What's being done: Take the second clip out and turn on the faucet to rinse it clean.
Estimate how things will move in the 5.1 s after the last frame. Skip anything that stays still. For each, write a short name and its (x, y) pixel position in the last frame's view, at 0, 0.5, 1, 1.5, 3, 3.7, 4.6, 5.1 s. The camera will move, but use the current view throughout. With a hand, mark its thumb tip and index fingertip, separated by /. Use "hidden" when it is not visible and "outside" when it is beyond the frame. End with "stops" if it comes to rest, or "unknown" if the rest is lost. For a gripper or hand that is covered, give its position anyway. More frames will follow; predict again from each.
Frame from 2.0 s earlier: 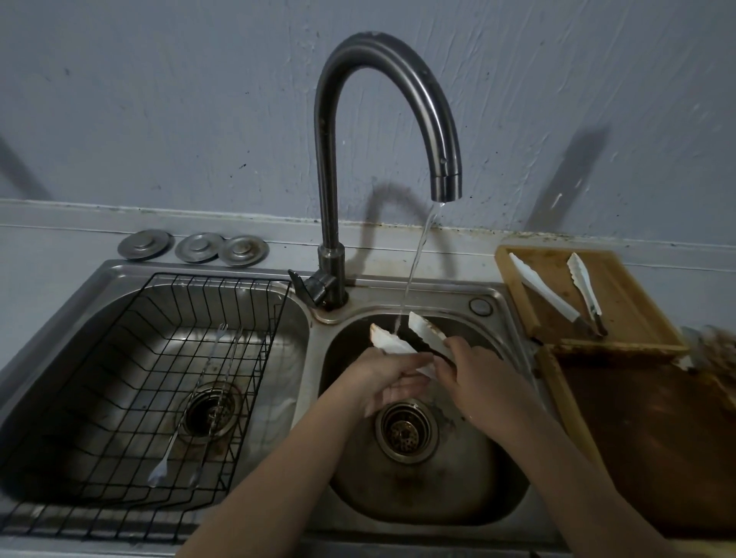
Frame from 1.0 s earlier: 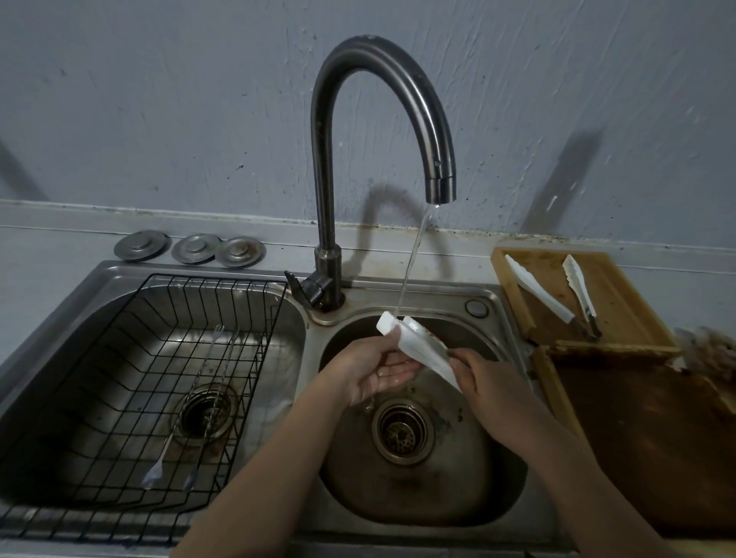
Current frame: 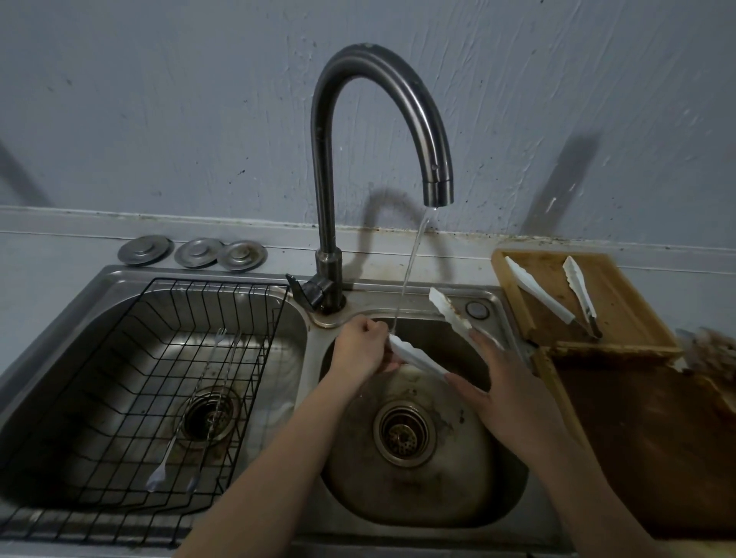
white plastic tongs: (449, 347) (437, 340) (450, 342) (438, 351) (384, 348) (399, 353) (434, 372) (449, 352)
left hand: (380, 323)/(384, 333) (381, 324)/(381, 306) (409, 338)/(397, 309) (389, 308)/(394, 292) (404, 349)/(397, 346) (377, 327)/(399, 348) (380, 333)/(392, 347) (373, 323)/(395, 337)
right hand: (443, 371)/(467, 319) (433, 363)/(458, 335) (454, 366)/(473, 354) (434, 365)/(447, 388) (395, 361)/(405, 357) (420, 350)/(433, 379) (472, 365)/(480, 390) (449, 372)/(473, 372)

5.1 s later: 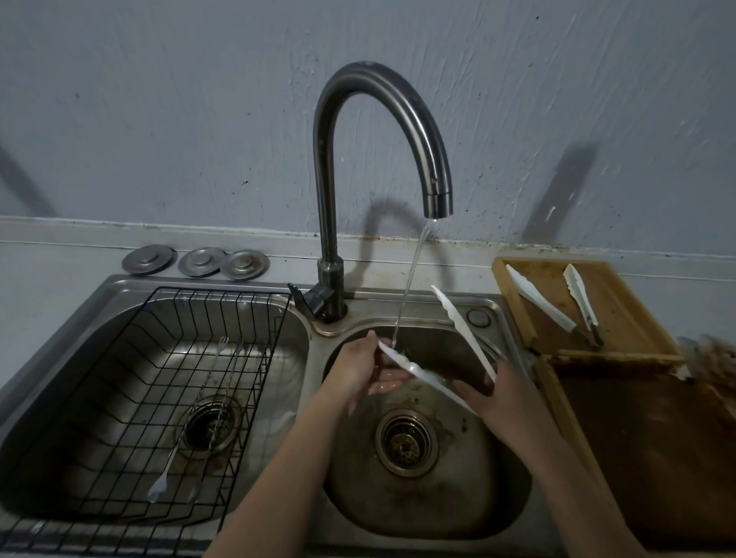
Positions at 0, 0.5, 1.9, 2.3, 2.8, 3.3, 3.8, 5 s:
white plastic tongs: (451, 360) (438, 356) (392, 347) (405, 344) (402, 345) (416, 347) (412, 354) (399, 361)
metal faucet lever handle: (304, 301) (304, 301) (304, 301) (304, 301) (304, 301) (304, 301) (304, 301) (311, 285)
left hand: (375, 332)/(397, 345) (399, 350)/(392, 322) (383, 361)/(404, 348) (364, 323)/(377, 317) (409, 298)/(404, 312) (427, 284)/(426, 305) (313, 317)/(280, 315) (317, 306)/(301, 287)
right hand: (451, 381)/(475, 380) (446, 373)/(464, 370) (372, 278)/(385, 300) (425, 325)/(439, 349) (411, 319)/(403, 386) (421, 333)/(415, 390) (431, 340)/(400, 389) (404, 369)/(424, 384)

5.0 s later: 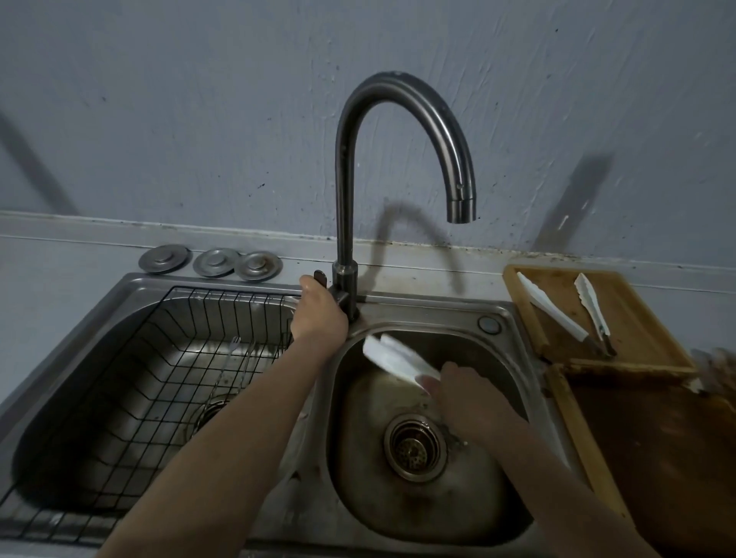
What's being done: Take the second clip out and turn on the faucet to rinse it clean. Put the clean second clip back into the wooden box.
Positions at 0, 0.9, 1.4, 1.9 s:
white plastic tongs: (412, 366) (560, 307) (605, 304) (580, 308)
left hand: (331, 309)/(316, 290) (467, 340)/(475, 340) (527, 343)/(546, 330) (523, 341)/(543, 327)
right hand: (417, 373)/(436, 389) (553, 323)/(567, 326) (606, 315)/(623, 309) (576, 314)/(592, 306)

